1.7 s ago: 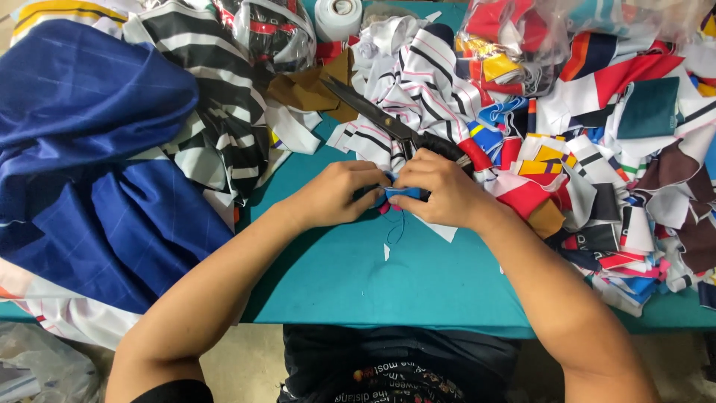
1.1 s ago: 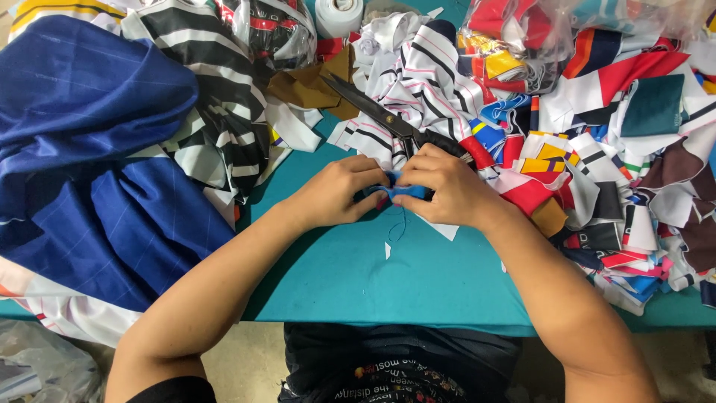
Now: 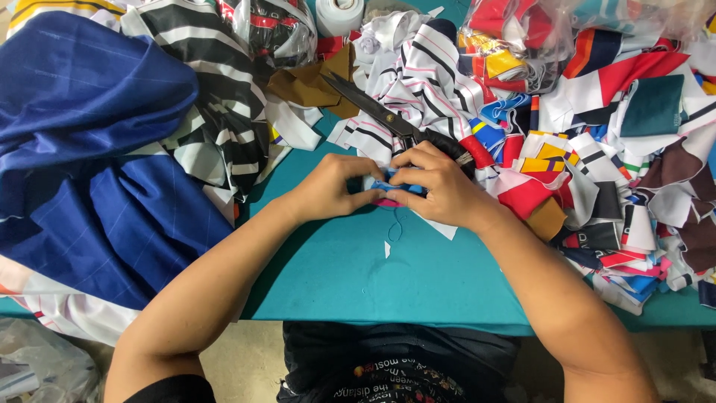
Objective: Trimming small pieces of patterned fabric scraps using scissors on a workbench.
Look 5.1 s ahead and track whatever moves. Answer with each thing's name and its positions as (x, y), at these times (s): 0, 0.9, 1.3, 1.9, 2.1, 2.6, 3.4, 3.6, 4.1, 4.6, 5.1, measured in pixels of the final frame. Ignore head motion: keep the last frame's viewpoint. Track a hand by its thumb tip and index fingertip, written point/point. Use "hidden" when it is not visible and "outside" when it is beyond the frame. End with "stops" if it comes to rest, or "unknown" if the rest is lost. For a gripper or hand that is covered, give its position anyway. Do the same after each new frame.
blue and pink fabric scrap bundle: (393, 189) (389, 184) (391, 184) (390, 187) (390, 186) (389, 189) (386, 185) (384, 180) (386, 177) (386, 165) (386, 179)
left hand: (384, 190)/(384, 177) (367, 168)/(375, 154) (371, 167)/(375, 170) (374, 177)/(376, 168) (377, 178)/(378, 170) (381, 177)/(382, 172) (389, 185)/(383, 177) (382, 180)/(383, 160) (373, 168)/(379, 162) (374, 159)/(370, 156) (375, 175)/(386, 157)
right hand: (387, 192)/(394, 189) (391, 191)/(388, 192) (393, 184)/(388, 184) (391, 181)/(388, 180) (389, 178)/(388, 178) (389, 175)/(387, 179) (392, 168)/(391, 179) (386, 178)/(387, 176) (388, 185)/(400, 182) (398, 171)/(401, 170) (397, 179)/(397, 168)

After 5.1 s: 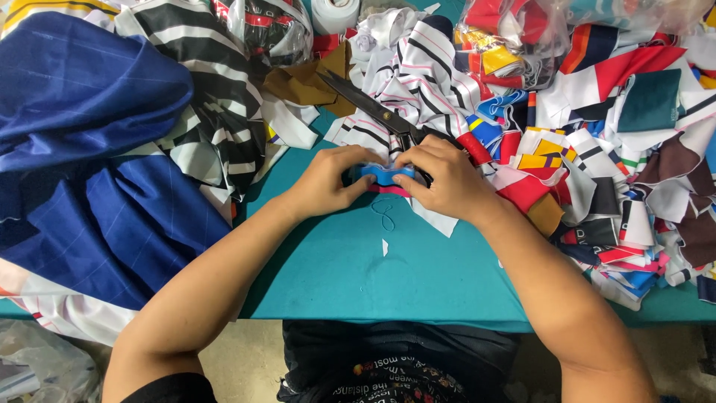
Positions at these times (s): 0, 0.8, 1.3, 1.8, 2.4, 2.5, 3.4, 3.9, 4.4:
left hand: (373, 173)/(383, 155) (373, 175)/(377, 166) (373, 174)/(377, 163) (381, 181)/(394, 164) (385, 192)/(393, 186) (386, 192)/(398, 189) (382, 163)/(381, 174) (375, 181)/(387, 174) (376, 183)/(383, 176)

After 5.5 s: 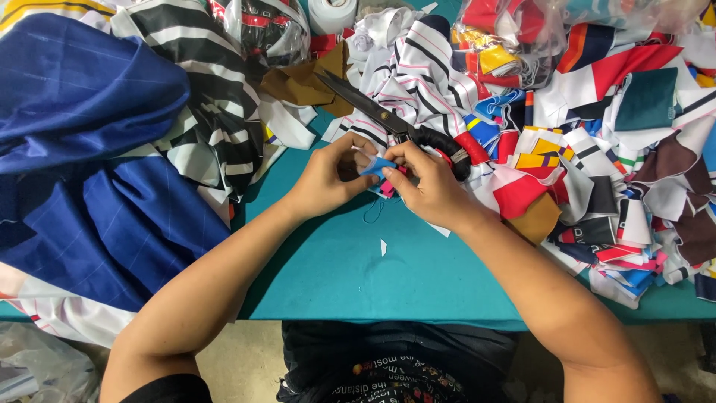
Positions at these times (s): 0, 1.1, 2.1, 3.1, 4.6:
blue and pink fabric scrap bundle: (379, 172) (383, 175) (390, 162) hidden hidden
left hand: (379, 179)/(379, 155) (379, 175)/(380, 167) (379, 171)/(373, 154) (375, 172)/(377, 167) outside
right hand: (384, 171)/(383, 161) (393, 171)/(388, 163) (397, 168)/(396, 148) (643, 26)/outside (554, 9)/outside

